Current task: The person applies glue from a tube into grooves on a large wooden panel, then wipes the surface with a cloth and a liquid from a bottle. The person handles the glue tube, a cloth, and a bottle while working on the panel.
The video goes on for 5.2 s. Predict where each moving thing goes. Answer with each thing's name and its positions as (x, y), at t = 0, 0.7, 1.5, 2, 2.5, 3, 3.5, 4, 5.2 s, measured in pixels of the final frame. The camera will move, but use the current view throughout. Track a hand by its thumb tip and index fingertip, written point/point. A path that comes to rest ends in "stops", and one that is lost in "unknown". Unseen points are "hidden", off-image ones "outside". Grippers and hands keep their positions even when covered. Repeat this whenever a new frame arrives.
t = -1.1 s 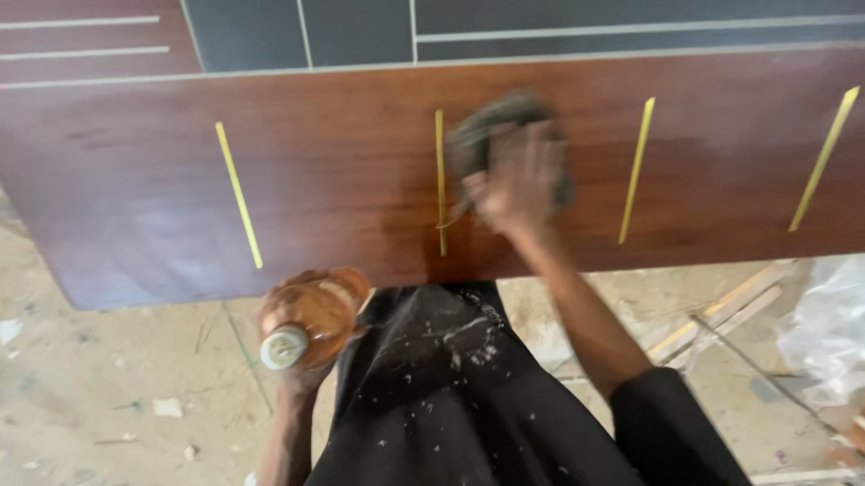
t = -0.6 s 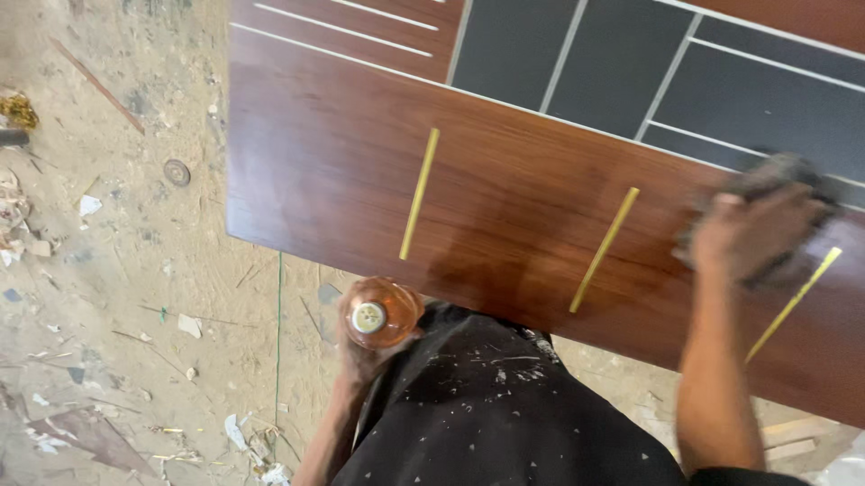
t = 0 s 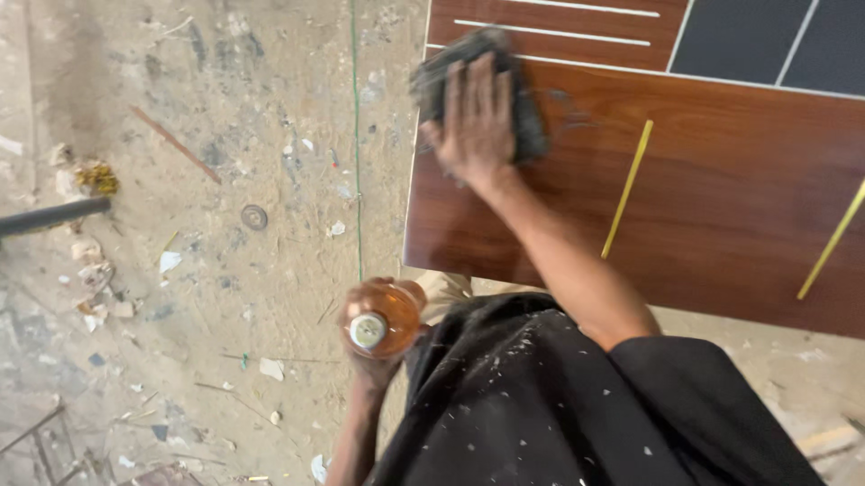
dark gray cloth: (478, 97) (601, 202) (688, 264) outside outside outside outside (595, 17) outside
clear plastic bottle of amber liquid: (383, 317) (353, 313) (350, 297) (347, 281) (441, 219) (480, 209) (468, 207) (468, 201) (528, 199)
left hand: (428, 335)/(360, 287) (397, 332)/(347, 279) (401, 312)/(349, 261) (397, 289)/(336, 247) (456, 211)/(405, 182) (507, 167)/(448, 141) (493, 174)/(446, 146) (515, 174)/(453, 138) (598, 145)/(530, 133)
right hand: (422, 127)/(455, 62) (566, 185)/(623, 171) (647, 246)/(712, 239) outside outside outside (675, 0)/outside (536, 27)/outside (752, 14)/outside

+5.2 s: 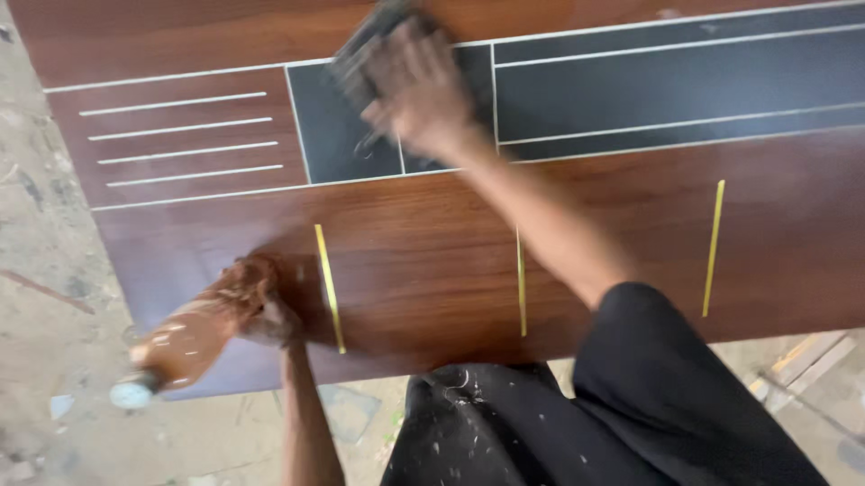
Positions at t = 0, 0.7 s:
dark gray cloth: (399, 70) (635, 3)
clear plastic bottle of amber liquid: (197, 332) (234, 315)
left hand: (264, 261)/(198, 265) (304, 251)/(247, 255)
right hand: (382, 111)/(390, 48) (574, 31)/outside

